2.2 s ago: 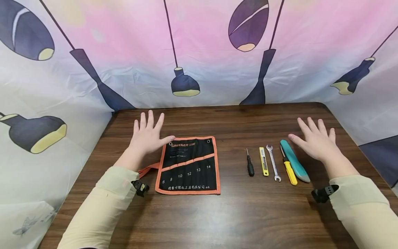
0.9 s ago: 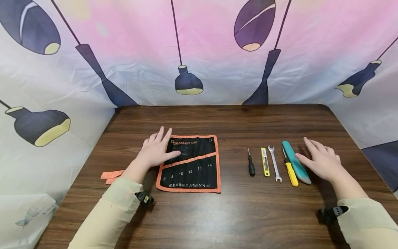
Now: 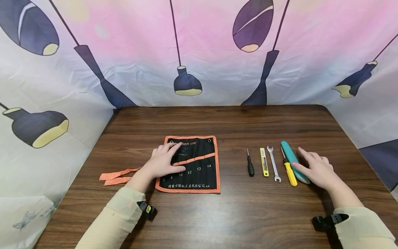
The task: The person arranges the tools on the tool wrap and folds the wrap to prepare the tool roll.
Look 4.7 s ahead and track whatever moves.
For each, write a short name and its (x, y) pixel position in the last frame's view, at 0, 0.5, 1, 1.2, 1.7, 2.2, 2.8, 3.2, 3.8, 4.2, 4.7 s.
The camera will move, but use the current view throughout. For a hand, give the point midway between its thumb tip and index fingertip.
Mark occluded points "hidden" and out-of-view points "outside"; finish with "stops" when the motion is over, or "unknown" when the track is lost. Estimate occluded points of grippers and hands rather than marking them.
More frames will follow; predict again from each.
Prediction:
teal utility knife: (295, 163) (297, 160) (296, 157) (297, 157) (297, 157) (296, 157) (296, 157) (297, 157) (297, 157) (297, 157) (293, 150)
left hand: (178, 155) (178, 161) (179, 157) (183, 162) (182, 163) (180, 163) (183, 163) (184, 167) (179, 166) (178, 164) (185, 164)

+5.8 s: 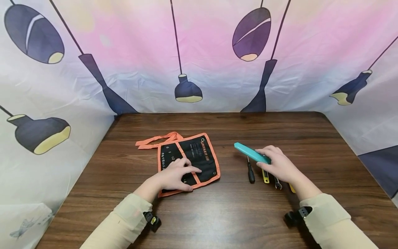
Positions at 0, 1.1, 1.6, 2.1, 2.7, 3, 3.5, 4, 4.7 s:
teal utility knife: (255, 155) (232, 169) (227, 174) (220, 177) (216, 178) (215, 178) (214, 177) (213, 178) (207, 178)
right hand: (252, 157) (229, 170) (224, 176) (217, 178) (211, 178) (208, 179) (207, 178) (219, 176) (218, 177)

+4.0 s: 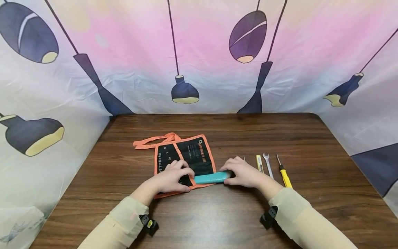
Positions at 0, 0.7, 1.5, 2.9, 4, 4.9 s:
teal utility knife: (210, 178) (205, 179) (196, 179) stops
left hand: (187, 186) (186, 185) (187, 184) (187, 184) (185, 177) (183, 178)
right hand: (217, 177) (215, 178) (202, 179) (194, 180) (203, 172) (232, 161)

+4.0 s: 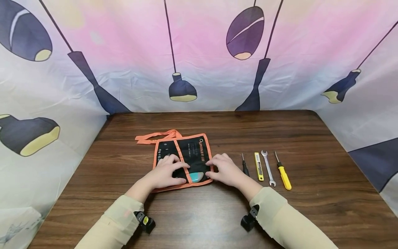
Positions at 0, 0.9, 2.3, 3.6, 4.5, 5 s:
yellow-handled screwdriver: (282, 171) (282, 171) (283, 172) (289, 169) (265, 155) (250, 153)
right hand: (201, 171) (231, 159) (272, 164) (286, 171) (262, 158) (246, 155)

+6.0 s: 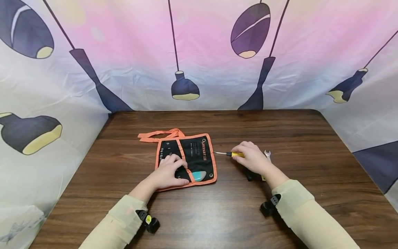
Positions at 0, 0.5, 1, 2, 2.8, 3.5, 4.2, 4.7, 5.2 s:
yellow-handled screwdriver: (233, 154) (225, 160) (218, 163) (212, 165) (205, 166) (197, 167) (197, 167) (197, 167) (194, 167)
right hand: (228, 156) (220, 160) (214, 163) (207, 165) (199, 167) (191, 167) (207, 167) (208, 166) (204, 166)

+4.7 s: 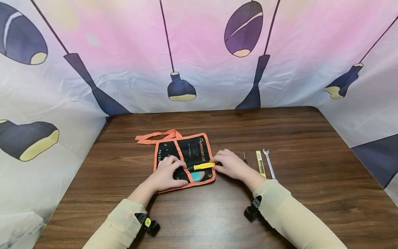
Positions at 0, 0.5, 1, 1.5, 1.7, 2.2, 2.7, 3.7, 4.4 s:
right hand: (206, 166) (202, 166) (200, 166) (199, 165) (199, 166) (199, 166) (197, 167) (190, 167) (185, 168)

